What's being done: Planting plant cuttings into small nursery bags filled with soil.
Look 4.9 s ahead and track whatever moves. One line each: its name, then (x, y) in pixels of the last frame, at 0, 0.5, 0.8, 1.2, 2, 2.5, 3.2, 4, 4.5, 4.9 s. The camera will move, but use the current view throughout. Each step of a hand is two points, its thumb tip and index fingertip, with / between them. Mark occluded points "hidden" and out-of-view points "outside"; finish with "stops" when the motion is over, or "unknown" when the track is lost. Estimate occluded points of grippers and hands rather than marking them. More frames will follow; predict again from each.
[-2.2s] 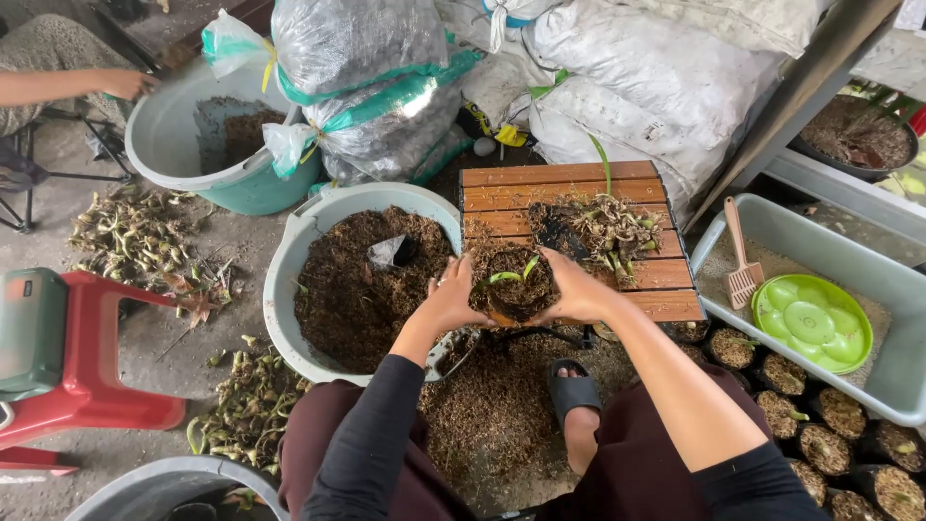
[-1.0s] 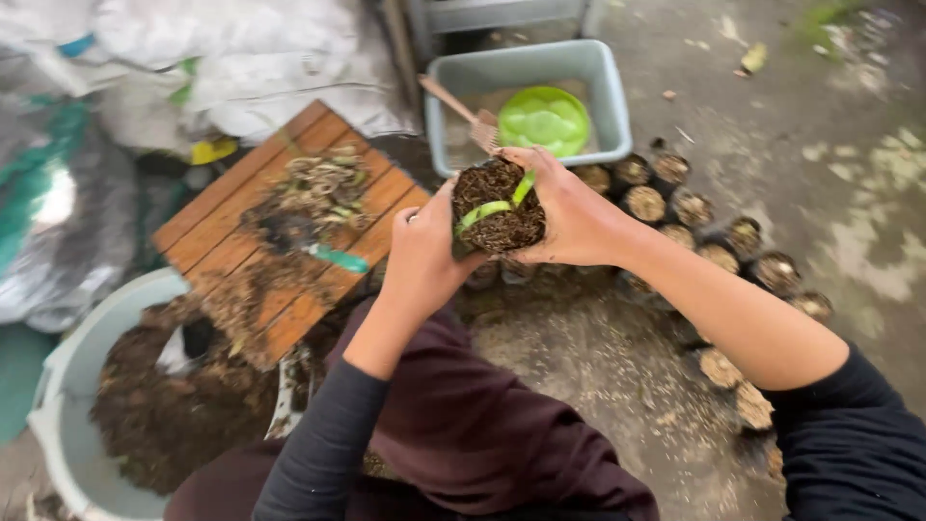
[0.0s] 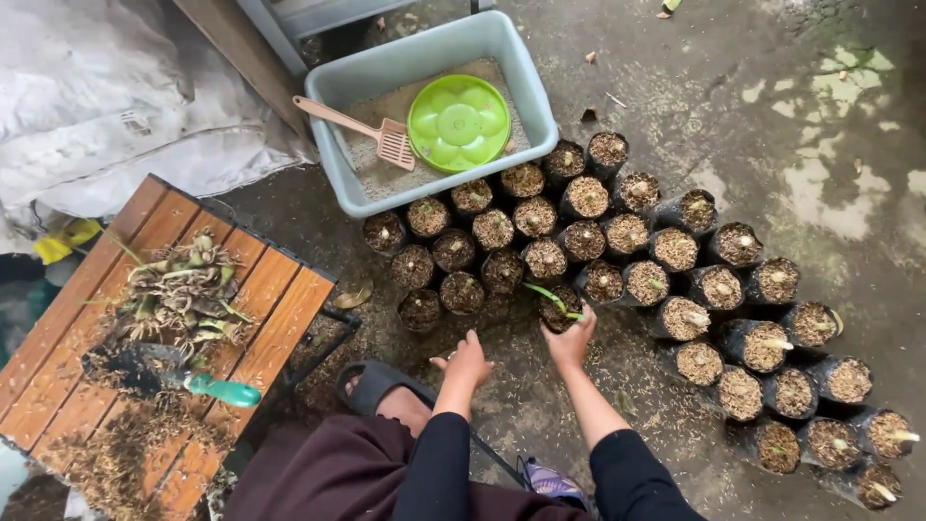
soil-filled nursery bag with green-leaved cutting: (558, 307) (558, 299) (570, 322) (570, 322) hidden hidden hidden hidden hidden hidden
dusty black plastic nursery bag: (106, 480) (106, 480) (106, 480) (106, 480) (106, 480) (106, 480) outside outside outside outside
left hand: (491, 366)/(469, 334) (485, 369)/(470, 341) (465, 351)/(467, 351) (513, 366)/(482, 332) outside outside outside outside outside outside
right hand: (542, 323)/(586, 302) (542, 316)/(584, 293) (571, 355)/(586, 348) (591, 367)/(651, 377) outside outside outside outside outside outside

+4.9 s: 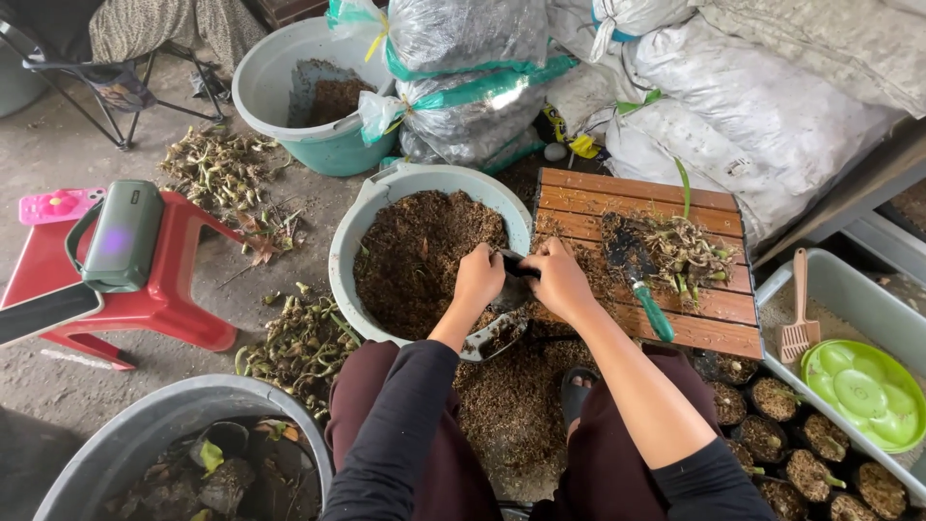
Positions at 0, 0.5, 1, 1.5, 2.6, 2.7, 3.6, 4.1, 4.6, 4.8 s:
dusty black plastic nursery bag: (514, 276) (524, 267) (526, 265) (524, 266) (504, 270) (502, 271) (441, 240) stops
black plastic nursery bag: hidden hidden hidden hidden hidden hidden (567, 238) (558, 254) (565, 299) (567, 309)
left hand: (494, 256)/(487, 252) (504, 249)/(503, 248) (510, 250)/(513, 254) (511, 249)/(515, 257) (494, 245)/(496, 254) (492, 245)/(493, 254) (452, 184)/(423, 183) (545, 272)/(527, 244) (563, 298)/(543, 278) (558, 317)/(545, 293)
right hand: (532, 280)/(526, 273) (534, 280)/(541, 273) (531, 281)/(542, 278) (526, 284)/(530, 268) (528, 273)/(526, 267) (534, 268)/(530, 262) (585, 236)/(592, 237) (573, 246)/(577, 253) (576, 282)/(578, 291) (579, 291)/(580, 298)

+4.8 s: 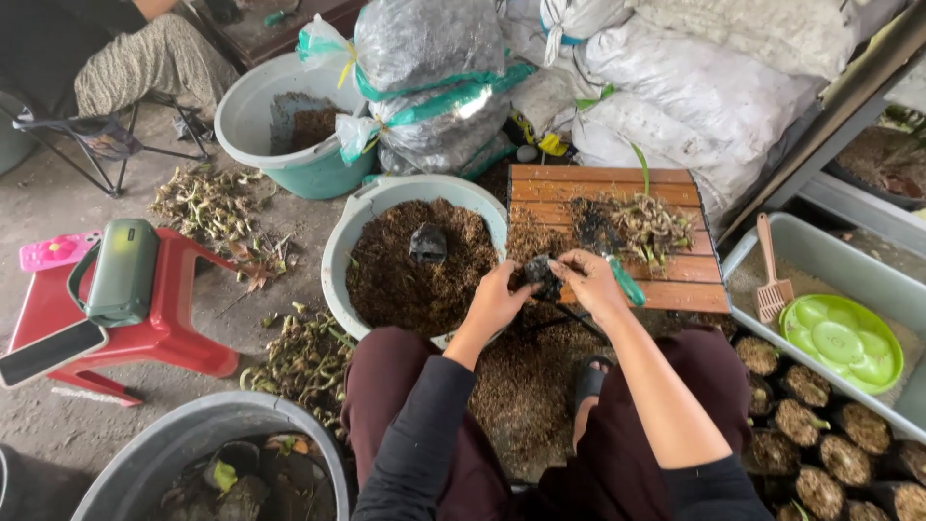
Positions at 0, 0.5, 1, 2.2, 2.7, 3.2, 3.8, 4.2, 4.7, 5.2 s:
black plastic nursery bag: (541, 276) (540, 321) (541, 342) (533, 345) (535, 356) (544, 357) (534, 363) (539, 365) (528, 369) (536, 365)
left hand: (534, 284)/(520, 266) (514, 307)/(514, 316) (519, 349)/(519, 337) (506, 355)/(504, 351) (519, 363)/(517, 357) (531, 375)/(526, 371) (524, 374)/(523, 365) (530, 376)/(526, 370) (511, 371)/(509, 365) (518, 380)/(520, 376)
right hand: (550, 259)/(552, 265) (561, 303)/(566, 301) (557, 351)/(564, 342) (559, 349)/(560, 344) (543, 367)/(543, 342) (560, 358)/(560, 350) (552, 366)/(548, 359) (562, 364)/(552, 355) (537, 373)/(531, 362) (548, 364)/(549, 356)

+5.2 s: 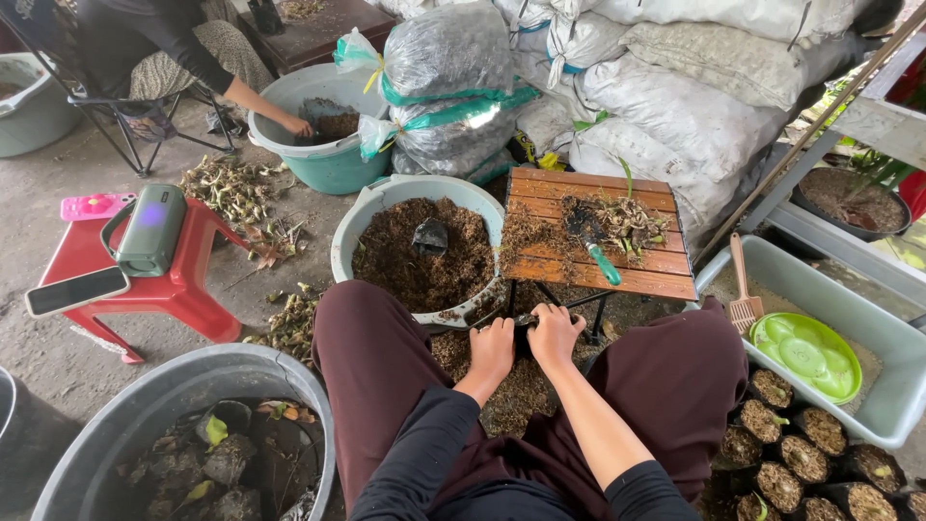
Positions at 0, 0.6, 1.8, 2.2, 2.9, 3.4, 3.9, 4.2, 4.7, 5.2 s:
black plastic nursery bag: (522, 326) (522, 323) (543, 309) (532, 305) (512, 305) (520, 309) (525, 312) (520, 308) (522, 310) (526, 315)
left hand: (505, 338)/(508, 334) (514, 328)/(509, 327) (518, 336)/(534, 329) (498, 320)/(508, 309) (496, 328)/(501, 307) (507, 331)/(514, 308) (512, 333)/(523, 317) (512, 330)/(523, 311) (517, 334)/(528, 317) (527, 346)/(541, 328)
right hand: (534, 327)/(535, 318) (528, 326)/(529, 308) (560, 313)/(558, 296) (549, 310)/(548, 297) (512, 335)/(503, 322) (517, 333)/(512, 328) (515, 335)/(512, 324) (515, 334)/(513, 323) (596, 378)/(592, 362) (603, 396)/(601, 381)

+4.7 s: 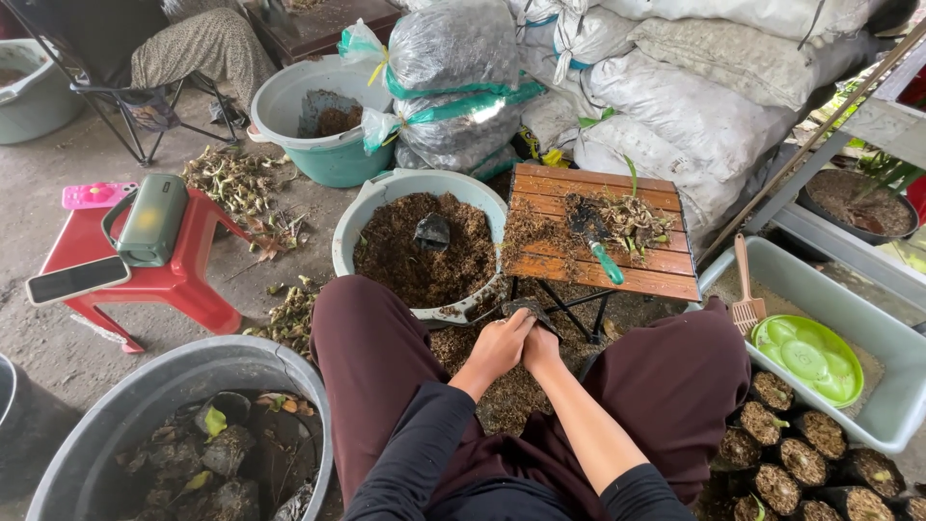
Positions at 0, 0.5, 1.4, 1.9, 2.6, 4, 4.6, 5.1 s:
black plastic nursery bag: (527, 313) (531, 317) (523, 316) (512, 330) (519, 300) (428, 209) (399, 202) (402, 197)
green-handled garden trowel: (593, 243) (593, 243) (593, 243) (593, 243) (593, 243) (541, 207) (463, 257) (450, 273)
left hand: (521, 336)/(532, 320) (531, 349)/(545, 331) (523, 343)/(536, 323) (498, 323)/(509, 308) (492, 308)/(504, 288) (407, 215)/(404, 206) (376, 203)/(375, 199) (380, 213)/(379, 189)
right hand: (600, 383)/(597, 367) (606, 402)/(605, 386) (506, 332)/(513, 325) (517, 344)/(505, 335) (540, 313)/(543, 299) (544, 234)/(560, 235) (474, 278)/(478, 282) (455, 299)/(459, 303)

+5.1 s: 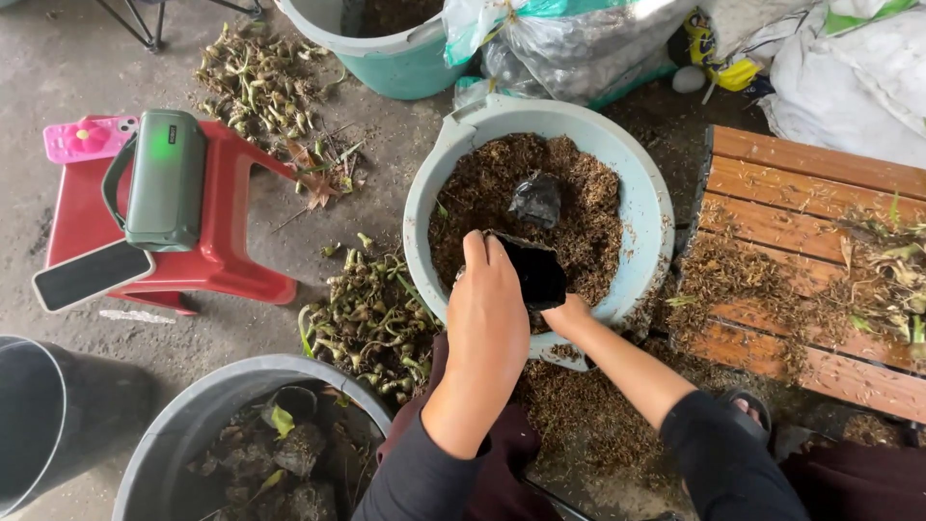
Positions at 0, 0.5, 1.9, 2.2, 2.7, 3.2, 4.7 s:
black plastic nursery bag: (530, 274) (526, 254) (507, 257) (520, 271) (577, 317) (592, 316) (484, 242)
green-handled garden trowel: (555, 288) (534, 312) (638, 304) (649, 344) (642, 320) (723, 334) (553, 268)
left hand: (490, 305)/(488, 250) (493, 284)/(487, 236) (473, 259)/(478, 233) (494, 284)/(508, 245) (564, 334)/(598, 289) (570, 336)/(587, 274) (466, 257)/(440, 212)
right hand: (556, 316)/(562, 327) (542, 321)/(548, 315) (673, 334)/(664, 323) (696, 356)/(687, 352) (641, 310)/(657, 321) (738, 318)/(801, 347) (565, 289)/(574, 290)

